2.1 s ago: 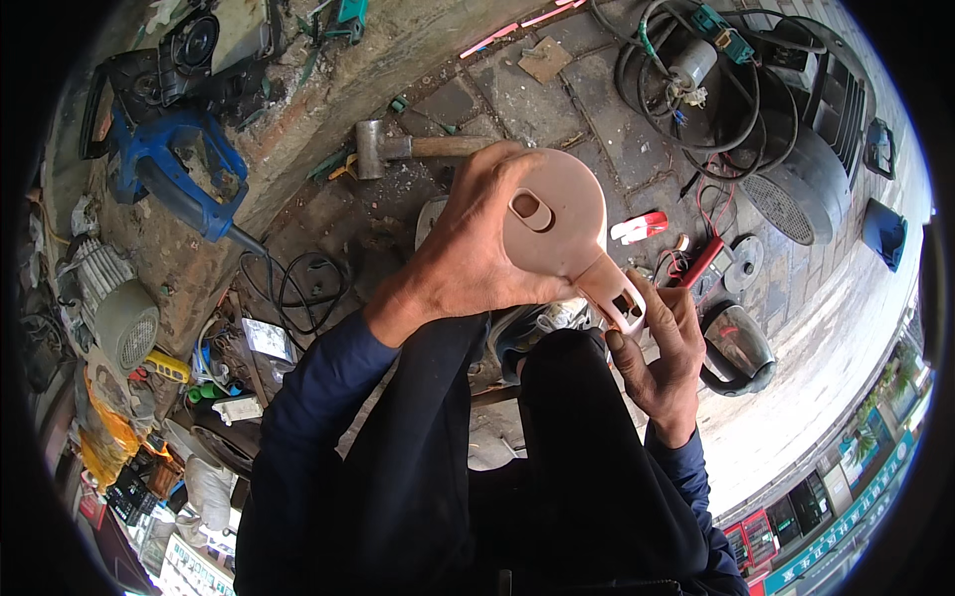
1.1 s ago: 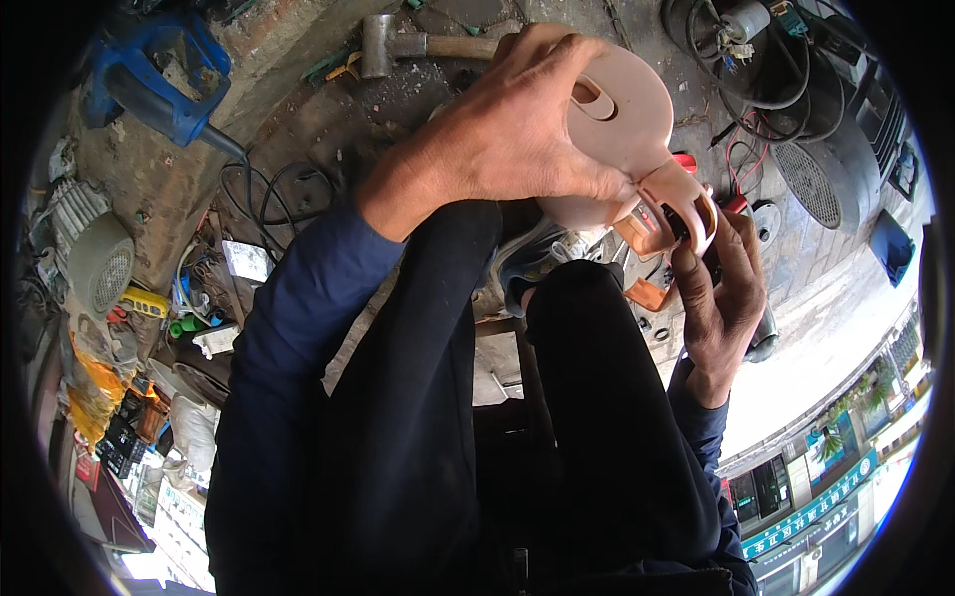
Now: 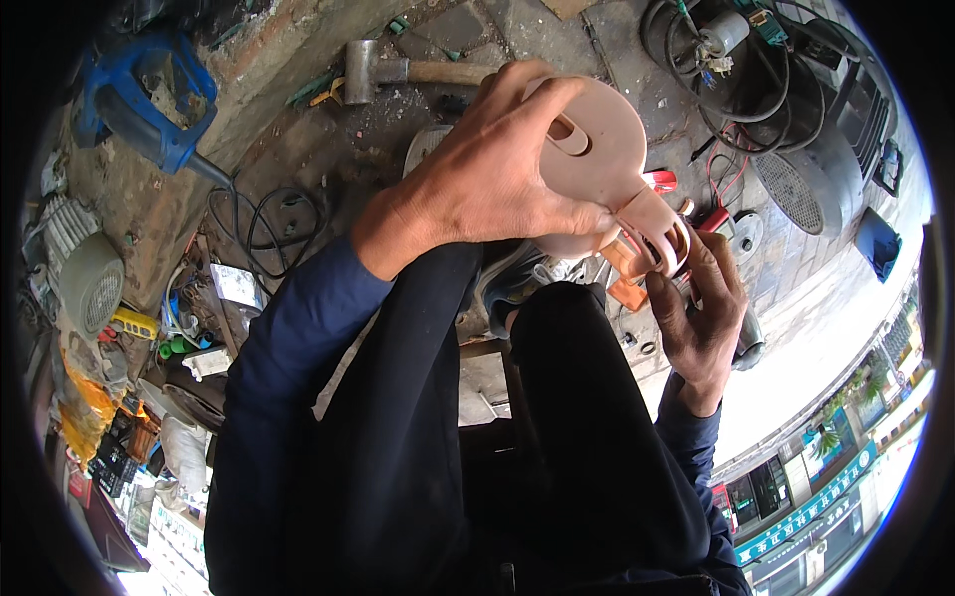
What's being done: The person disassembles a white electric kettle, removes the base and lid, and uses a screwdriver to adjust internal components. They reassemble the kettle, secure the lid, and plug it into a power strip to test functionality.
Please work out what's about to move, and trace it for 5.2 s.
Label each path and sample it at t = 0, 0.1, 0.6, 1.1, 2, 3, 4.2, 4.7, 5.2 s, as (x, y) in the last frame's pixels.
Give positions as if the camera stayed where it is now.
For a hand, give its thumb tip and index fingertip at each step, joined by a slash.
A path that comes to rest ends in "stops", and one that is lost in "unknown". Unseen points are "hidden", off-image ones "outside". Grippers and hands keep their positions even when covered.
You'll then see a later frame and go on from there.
pink kettle handle cover: (661, 234) (664, 235) (662, 239) (626, 265) (632, 271) (638, 253) (678, 251) (691, 251) (690, 254)
left hand: (598, 228)/(584, 84) (597, 232)/(584, 82) (592, 239)/(584, 89) (591, 215)/(561, 84) (563, 241)/(558, 90) (579, 247)/(568, 93) (596, 233)/(584, 88) (618, 242)/(579, 95) (603, 223)/(581, 94)
right hand: (647, 275)/(673, 216) (649, 279)/(675, 217) (652, 282)/(673, 218) (613, 294)/(639, 221) (620, 302)/(654, 233) (633, 296)/(660, 230) (658, 292)/(679, 240) (667, 288)/(687, 251) (669, 296)/(688, 256)

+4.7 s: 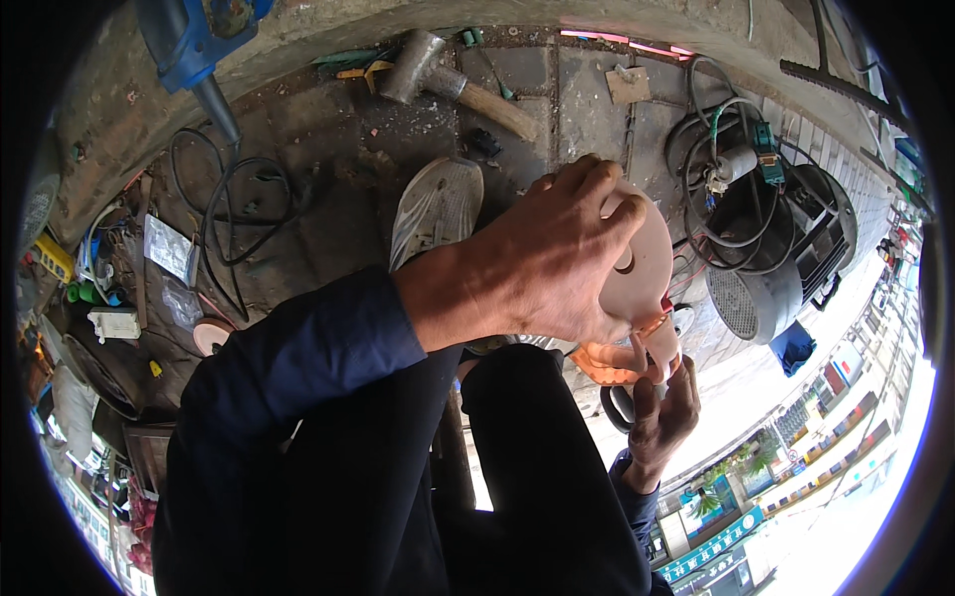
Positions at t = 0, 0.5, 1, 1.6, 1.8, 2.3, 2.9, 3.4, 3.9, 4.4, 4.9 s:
left hand: (619, 335)/(635, 200) (612, 316)/(640, 202) (602, 306)/(635, 197) (602, 305)/(638, 193) (604, 309)/(638, 194) (607, 314)/(633, 198) (610, 310)/(636, 199) (611, 311)/(635, 203) (611, 310)/(636, 202) (614, 314)/(634, 201) (609, 307)/(634, 200)

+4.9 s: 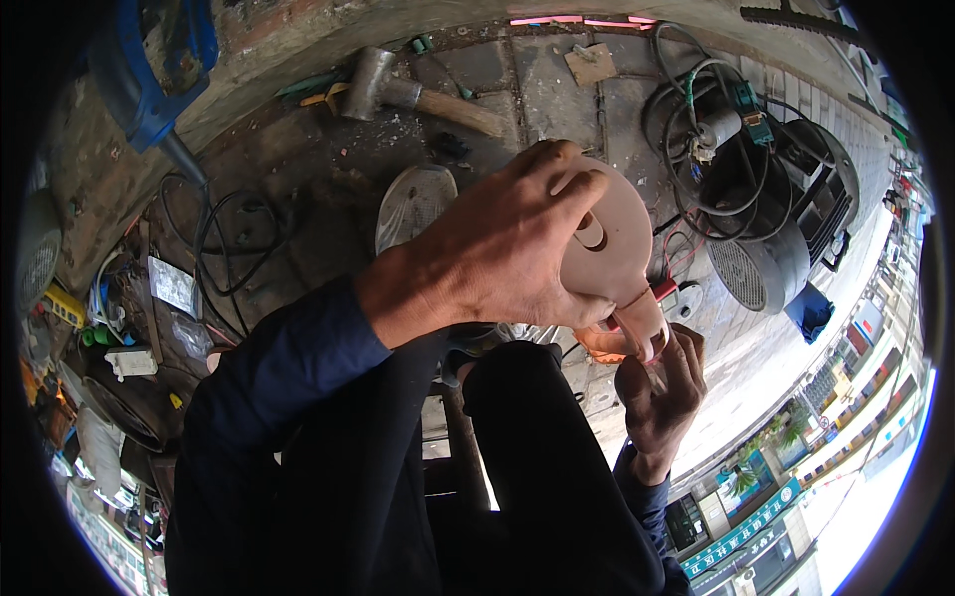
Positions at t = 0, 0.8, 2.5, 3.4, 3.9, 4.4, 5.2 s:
pale pink electric kettle: (601, 246) (599, 240) (593, 245) (610, 254) (625, 270) (620, 286) (598, 274)
pink kettle handle cover: (646, 326) (643, 322) (608, 328) (618, 342) (634, 356) (602, 359) (558, 340)
left hand: (589, 294)/(600, 179) (586, 302)/(603, 173) (570, 301)/(591, 177) (611, 317)/(632, 269) (606, 324)/(630, 269) (592, 308)/(606, 266) (561, 265)/(593, 241)
right hand: (626, 360)/(653, 312) (617, 332)/(655, 293) (578, 339)/(626, 307) (604, 370)/(650, 344) (620, 389)/(671, 355) (644, 329)/(636, 326) (569, 362)/(567, 360)

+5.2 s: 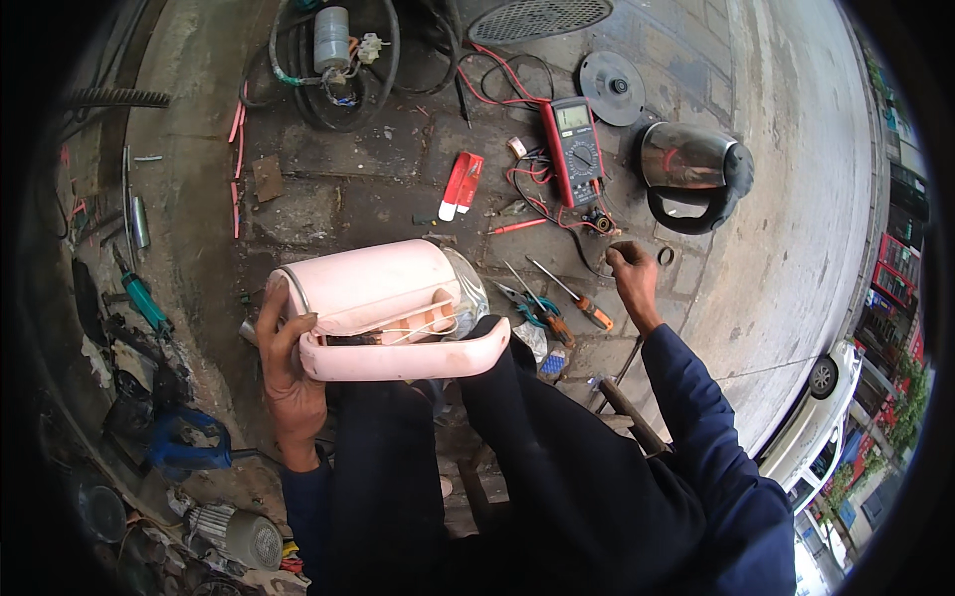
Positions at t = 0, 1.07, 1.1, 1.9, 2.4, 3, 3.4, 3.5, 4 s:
pale pink electric kettle: (376, 291) (333, 298) (332, 299) (359, 301) (367, 299) (348, 301) (348, 303) (350, 303) (346, 312)
pink kettle handle cover: (406, 359) (403, 313) (403, 309) (382, 236) (380, 232) (371, 208) (353, 190) (352, 189) (347, 199)
small pink switch button: (613, 250) (492, 147) (487, 154) (488, 278) (475, 284) (364, 232) (337, 220) (334, 219) hidden
left hand: (325, 347)/(314, 316) (342, 325)/(325, 279) (342, 323)/(325, 277) (305, 285)/(288, 240) (302, 282)/(282, 241) (315, 266)/(292, 222) (314, 259)/(298, 221) stops
right hand: (610, 250)/(611, 248) (497, 155)/(504, 145) (492, 162)/(496, 155) (491, 299)/(490, 274) (478, 304)/(477, 281) (371, 253)/(368, 214) (337, 235)/(332, 200) (336, 233)/(330, 199) (351, 196)/(347, 160)

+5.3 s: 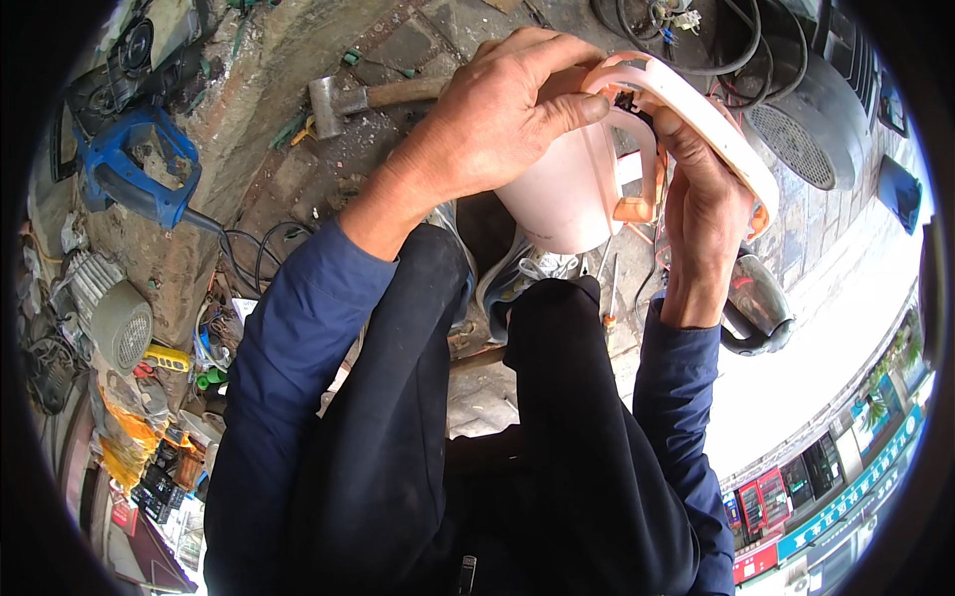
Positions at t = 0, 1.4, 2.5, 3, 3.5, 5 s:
pale pink electric kettle: (555, 171) (555, 173) (547, 176) (557, 176) (580, 163) (582, 174)
pink kettle handle cover: (704, 119) (701, 122) (706, 124) (705, 123) (675, 129) (643, 142)
left hand: (602, 107)/(603, 55) (605, 113)/(597, 59) (610, 109)/(598, 66) (601, 111)/(594, 62) (583, 106)/(575, 55) (571, 107)/(565, 58)
right hand: (666, 116)/(665, 85) (663, 115)/(658, 94) (661, 118)/(656, 90) (673, 121)/(659, 103) (642, 116)/(633, 92) (644, 224)/(669, 208)

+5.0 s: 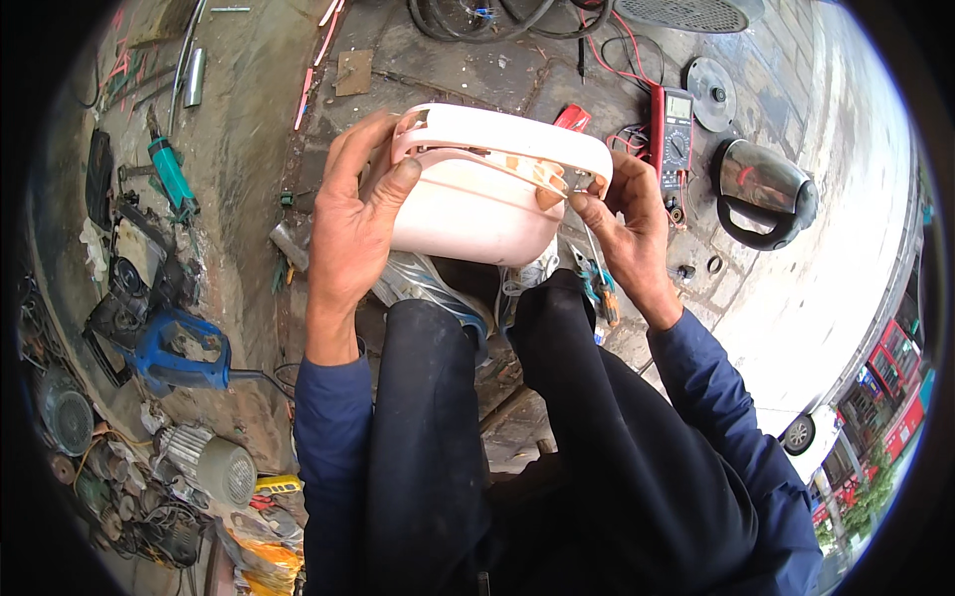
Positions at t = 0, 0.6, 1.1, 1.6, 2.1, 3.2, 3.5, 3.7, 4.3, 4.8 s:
pale pink electric kettle: (470, 201) (462, 206) (467, 203) (466, 205) (456, 207) (460, 208) (460, 211) (463, 220) (407, 221) (413, 216)
pink kettle handle cover: (510, 133) (507, 142) (498, 146) (522, 164) (507, 169) (526, 175) (551, 210) (549, 245) (502, 251) (524, 243)
small pink switch button: hidden hidden (445, 132) (490, 147) (486, 155) (528, 167) (547, 211) (547, 245) (514, 260) hidden
left hand: (414, 161)/(397, 118) (417, 165)/(404, 125) (416, 159)/(408, 122) (449, 177)/(432, 132) (453, 185)/(435, 136) (468, 177)/(465, 148) (490, 211)/(485, 180) (495, 242)/(486, 203) (395, 205)/(329, 172) (469, 233)/(353, 173)
right hand: (570, 198)/(591, 165) (553, 201)/(597, 127) (553, 200)/(565, 147) (571, 214)/(569, 177) (541, 220)/(544, 147) (566, 213)/(566, 168) (556, 241)/(553, 179) (563, 272)/(554, 222) (522, 260)/(502, 225) (527, 267)/(505, 206)

